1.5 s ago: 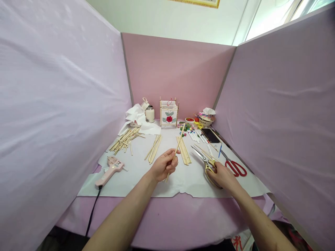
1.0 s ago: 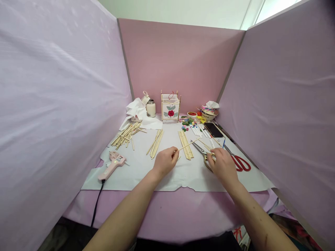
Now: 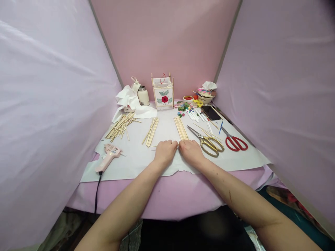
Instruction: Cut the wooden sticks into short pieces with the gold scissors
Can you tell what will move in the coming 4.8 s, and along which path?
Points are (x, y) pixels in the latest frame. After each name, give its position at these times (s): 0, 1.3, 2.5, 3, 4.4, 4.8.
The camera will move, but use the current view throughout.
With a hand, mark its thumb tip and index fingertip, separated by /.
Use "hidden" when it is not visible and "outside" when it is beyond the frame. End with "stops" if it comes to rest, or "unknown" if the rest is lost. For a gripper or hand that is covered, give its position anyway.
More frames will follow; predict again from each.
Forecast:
wooden stick: (169, 146) (168, 140) (167, 142) (165, 141) (171, 132) (172, 133)
short wooden stick offcut: hidden (194, 128) (212, 129) (205, 127) stops
wooden stick: hidden (171, 152) (166, 146) (164, 142) (170, 134) (171, 135)
left hand: (177, 146)/(175, 148) (171, 139)/(173, 140) (166, 133)/(167, 135) (165, 133)/(166, 134) (173, 138)/(177, 137) (173, 139)/(176, 139)
right hand: (182, 146)/(183, 148) (195, 131)/(190, 131) (213, 128)/(213, 130) (206, 128)/(206, 130) (173, 144)/(171, 147) (178, 140)/(178, 136)

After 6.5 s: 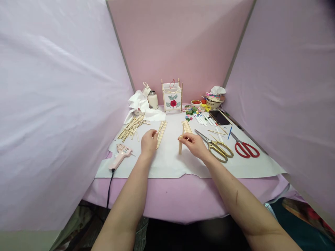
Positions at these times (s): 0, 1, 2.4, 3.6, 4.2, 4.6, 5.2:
wooden stick: (181, 140) (181, 141) (182, 139) (190, 134) (218, 130) (221, 129) hidden
wooden stick: (180, 142) (180, 143) (180, 142) (180, 144) (156, 134) stops
left hand: (159, 134)/(160, 133) (157, 139)/(155, 136) (182, 146)/(183, 148) (182, 145)/(183, 145) (157, 133)/(159, 133) stops
right hand: (180, 139)/(179, 141) (180, 140)/(179, 141) (181, 140)/(179, 142) (191, 133)/(187, 134) (220, 130)/(216, 129) (223, 130)/(219, 129) (214, 124)/(212, 122)

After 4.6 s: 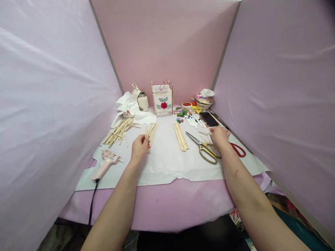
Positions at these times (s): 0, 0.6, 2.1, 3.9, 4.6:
wooden stick: (147, 137) (147, 138) (147, 138) (139, 136) (142, 136)
left hand: (149, 137)/(150, 138) (149, 137)/(149, 139) (149, 138)/(150, 139) (141, 140)/(140, 139) (144, 139)/(145, 140)
right hand: (213, 132)/(209, 131) (204, 126)/(203, 124) (212, 129)/(211, 129) (161, 208)/(147, 195) (171, 153)/(169, 151)

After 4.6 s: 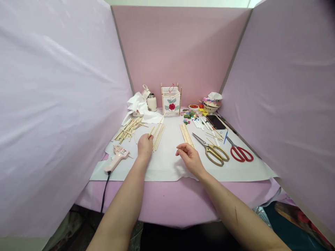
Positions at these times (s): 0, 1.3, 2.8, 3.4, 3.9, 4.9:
wooden stick: (151, 134) (179, 147) (183, 143) (182, 141) (181, 139) (178, 143)
long wooden stick: hidden (188, 133) (185, 135) (185, 134) (182, 132) (179, 135)
left hand: (153, 137)/(153, 139) (183, 149)/(184, 149) (184, 150)/(186, 149) (184, 147)/(185, 149) (181, 146)/(184, 147) (180, 146)/(182, 144)
right hand: (179, 151)/(178, 149) (185, 145)/(182, 145) (182, 142)/(182, 145) (180, 142)/(182, 146) (181, 142)/(179, 139) (211, 153)/(215, 154)

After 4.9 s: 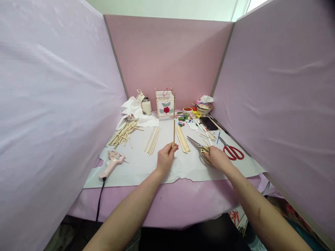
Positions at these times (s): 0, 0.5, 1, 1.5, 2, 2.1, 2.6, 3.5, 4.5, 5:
gold-handled scissors: (202, 150) (200, 159) (194, 158) (191, 155) (192, 154) (192, 154) (192, 155) (196, 157) (198, 165) (198, 167)
wooden stick: (174, 144) (173, 144) (173, 145) (173, 145) (173, 145) (173, 145) (173, 144) (170, 144) (166, 146) (160, 152)
long wooden stick: (174, 137) (174, 135) (174, 137) (174, 137) (175, 137) (175, 137) (175, 136) (177, 134) (182, 149) (183, 146)
left hand: (176, 147)/(178, 146) (175, 146)/(177, 145) (175, 147)/(175, 151) (174, 147)/(176, 150) (175, 147)/(177, 150) (175, 147)/(177, 150) (175, 147)/(177, 149) (174, 144)/(173, 150) (166, 148)/(167, 144) (179, 151)/(181, 153)
right hand: (206, 153)/(210, 154) (201, 172)/(206, 162) (195, 168)/(201, 159) (193, 163)/(199, 158) (195, 161)/(200, 156) (195, 161)/(200, 156) (196, 162)/(200, 157) (200, 167)/(201, 163) (200, 174)/(202, 174) (198, 175)/(202, 176)

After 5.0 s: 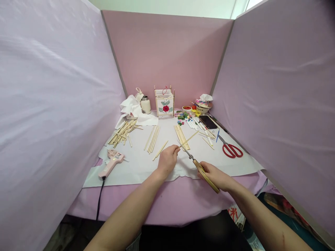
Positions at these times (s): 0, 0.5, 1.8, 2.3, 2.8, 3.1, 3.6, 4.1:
gold-handled scissors: (198, 165) (202, 170) (203, 168) (204, 171) (207, 172) (205, 171) (210, 174) (202, 171)
long wooden stick: (183, 144) (182, 147) (183, 146) (186, 149) (185, 152) (187, 149) (185, 153) (181, 148)
left hand: (179, 149)/(181, 152) (181, 153)/(180, 157) (182, 150)/(183, 154) (182, 154)/(183, 158) (183, 153)/(181, 160) (180, 156)/(181, 159) (184, 154)/(184, 161) (180, 151)/(181, 157)
right hand: (198, 174)/(202, 174) (205, 181)/(207, 180) (202, 177)/(207, 179) (205, 181)/(209, 183) (207, 182)/(212, 183) (203, 182)/(209, 185) (209, 182)/(215, 185) (201, 180)/(207, 182)

